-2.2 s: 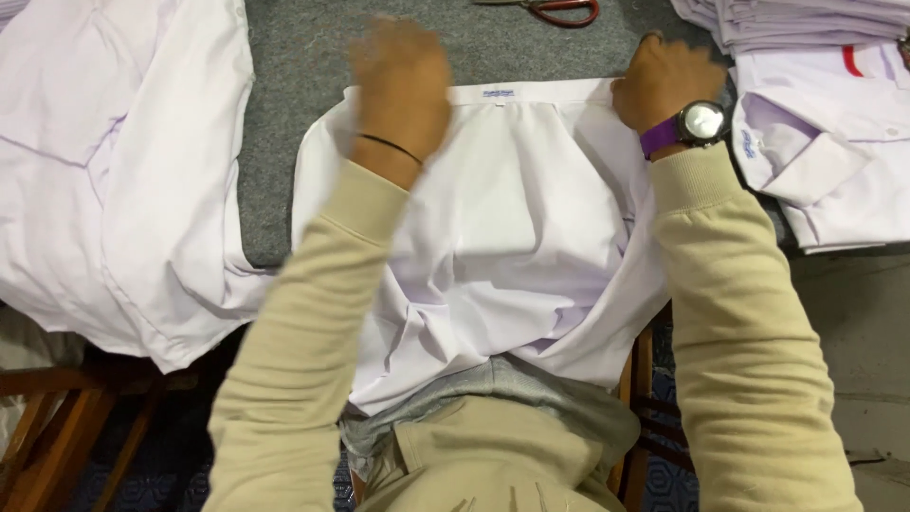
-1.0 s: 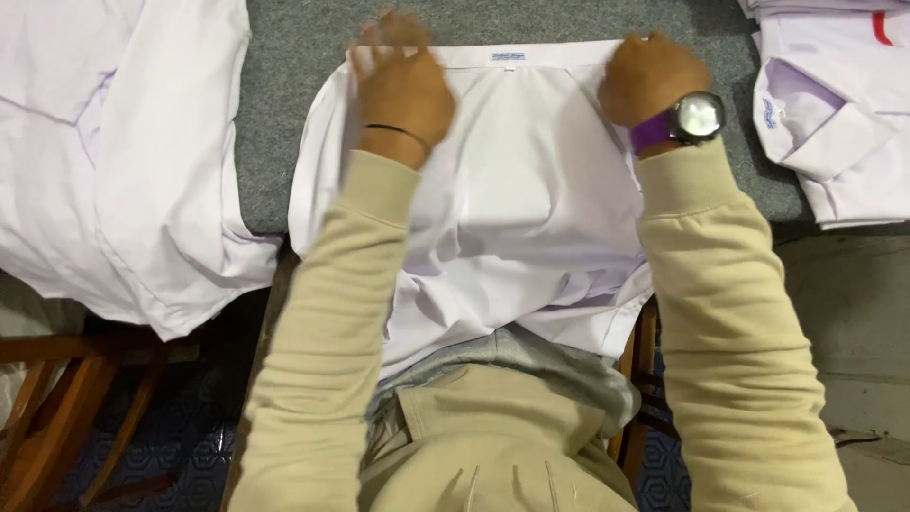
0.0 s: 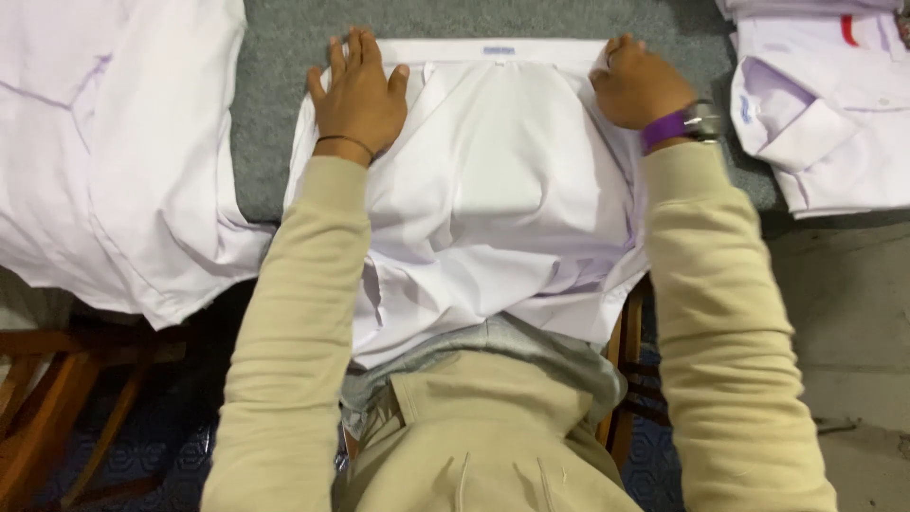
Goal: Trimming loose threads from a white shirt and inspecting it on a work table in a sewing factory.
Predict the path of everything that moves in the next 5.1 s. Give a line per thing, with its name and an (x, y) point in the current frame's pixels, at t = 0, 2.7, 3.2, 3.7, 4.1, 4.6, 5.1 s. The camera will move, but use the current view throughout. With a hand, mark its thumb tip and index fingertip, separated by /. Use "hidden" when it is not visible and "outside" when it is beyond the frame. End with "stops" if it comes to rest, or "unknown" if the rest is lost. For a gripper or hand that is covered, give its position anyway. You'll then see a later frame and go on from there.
white shirt: (491, 192) (516, 345) (478, 198) (486, 192) (478, 194) (479, 201) (468, 215)
left hand: (400, 67)/(365, 32) (132, 166)/(124, 159) (308, 33)/(299, 28) (280, 31)/(274, 68) (246, 132)/(254, 107) (210, 195)/(238, 187) (210, 206)/(186, 172)

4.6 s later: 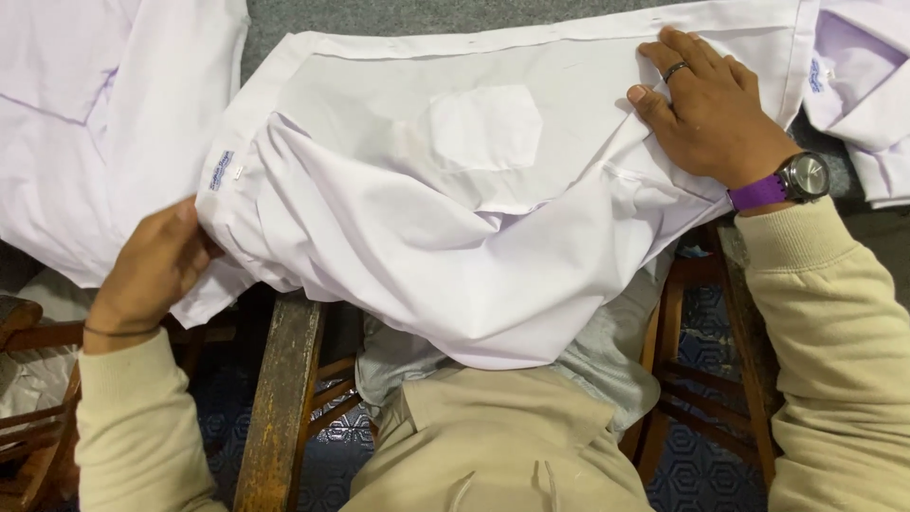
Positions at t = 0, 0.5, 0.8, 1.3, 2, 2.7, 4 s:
left hand: (204, 204)/(238, 192) (204, 216)/(179, 183) (412, 123)/(388, 59) (440, 120)/(404, 54) (423, 96)/(409, 40) (413, 87)/(400, 35) (482, 181)/(501, 126)
right hand: (638, 93)/(648, 49) (633, 97)/(646, 52) (604, 84)/(597, 60) outside (829, 172)/(864, 168) (832, 114)/(843, 112) (738, 152)/(761, 200)

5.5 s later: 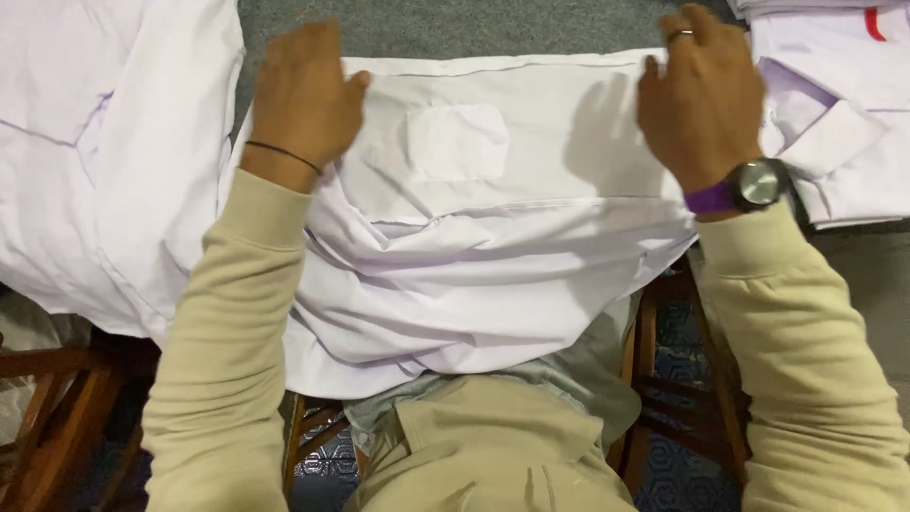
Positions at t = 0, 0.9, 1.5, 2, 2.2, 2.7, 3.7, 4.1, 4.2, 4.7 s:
left hand: (368, 74)/(338, 44) (408, 91)/(340, 53) (394, 99)/(331, 45) (387, 97)/(330, 44) (402, 80)/(352, 19) (489, 93)/(467, 54) (384, 81)/(361, 48) (459, 102)/(436, 54) (482, 120)/(467, 75) (434, 117)/(418, 72)
right hand: (652, 61)/(661, 31) (636, 73)/(696, 65) (646, 74)/(680, 42) (647, 76)/(680, 40) (628, 73)/(661, 26) (501, 96)/(515, 57) (630, 82)/(651, 49) (543, 106)/(559, 57) (503, 124)/(516, 80) (593, 120)/(625, 75)

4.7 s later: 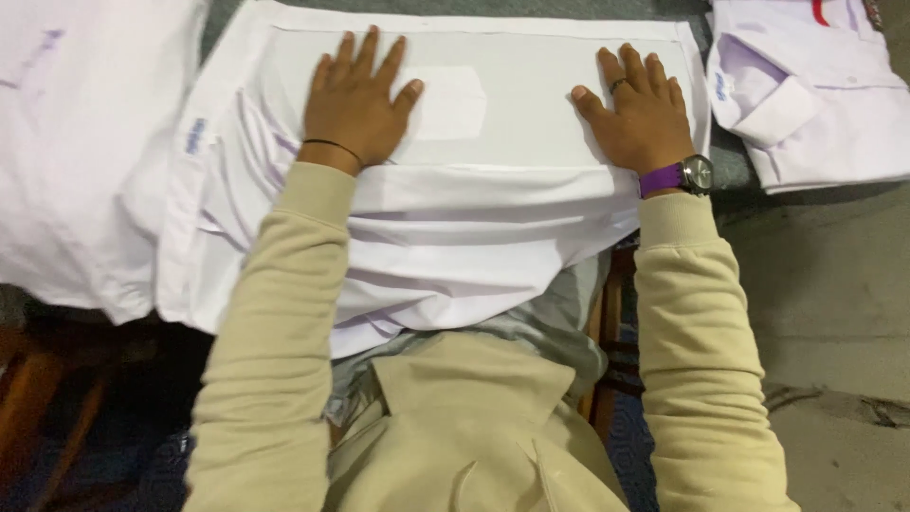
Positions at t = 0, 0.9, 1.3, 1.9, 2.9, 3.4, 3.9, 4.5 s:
white shirt: (434, 178) (445, 177) (447, 179) (454, 180) (456, 178) stops
red-handled scissors: hidden hidden hidden outside outside outside (420, 6) (420, 13)
left hand: (413, 77)/(397, 32) (383, 77)/(344, 31) (378, 69)/(322, 8) outside/(313, 0) (332, 3)/(338, 6) outside/(335, 5) outside/(335, 4) outside/(338, 5)
right hand: (570, 85)/(600, 46) (585, 88)/(608, 46) (586, 87)/(609, 47) outside outside (452, 9)/outside (440, 22)/outside (437, 34)/(434, 1)

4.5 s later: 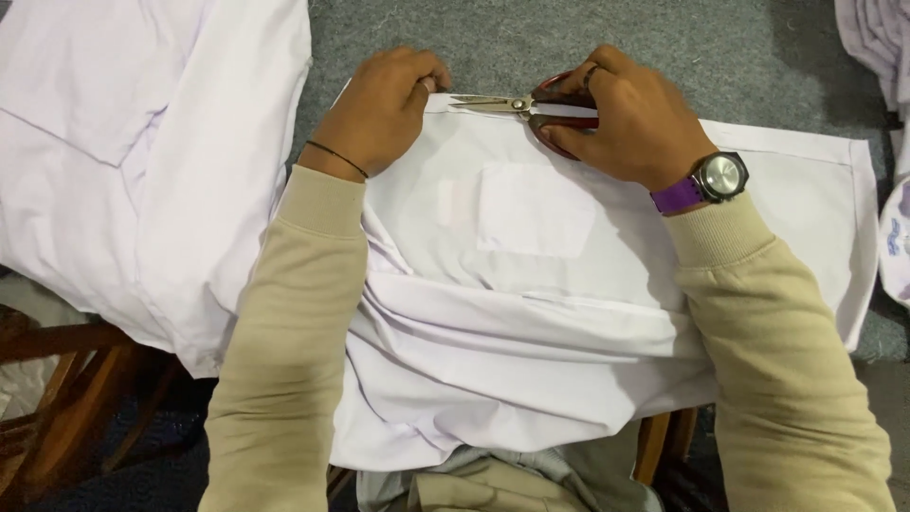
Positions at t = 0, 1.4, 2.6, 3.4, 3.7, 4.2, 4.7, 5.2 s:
white shirt: (547, 282) (544, 279) (539, 280) (545, 290) (542, 291) (535, 294) (542, 291) (549, 306)
red-handled scissors: (535, 107) (519, 112) (515, 109) (652, 32) (702, 28) (767, 63) stops
left hand: (421, 87)/(444, 95) (428, 87)/(440, 100) (412, 94)/(439, 97) (430, 62)/(440, 31) (540, 144)/(536, 82) (544, 173)/(534, 99) (504, 172)/(461, 76) (384, 67)/(390, 28)
right hand: (550, 133)/(553, 93) (526, 125)/(524, 85) (517, 125)/(521, 84) (644, 54)/(667, 13) (685, 43)/(678, 19) (664, 168)/(687, 117) (784, 173)/(826, 133) (755, 162)/(800, 110)

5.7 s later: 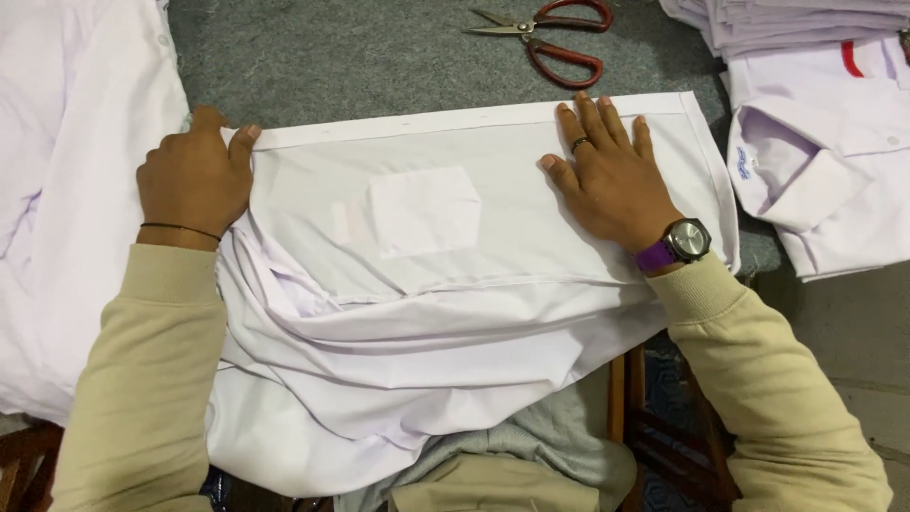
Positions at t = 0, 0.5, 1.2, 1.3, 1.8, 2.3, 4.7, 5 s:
red-handled scissors: (542, 33) (542, 33) (542, 33) (542, 33) (542, 33) (542, 33) hidden (500, 313)
left hand: (247, 125)/(215, 132) (358, 201)/(321, 133) (450, 304)/(440, 280) (444, 304)/(433, 295) (373, 305)/(367, 297) (360, 301)/(362, 304) (396, 305)/(402, 301) (396, 307)/(397, 306)
right hand: (547, 158)/(565, 106) (543, 214)/(563, 151) (508, 297)/(492, 243) (502, 305)/(492, 271) (567, 291)/(568, 278) (588, 291)/(592, 285) unknown

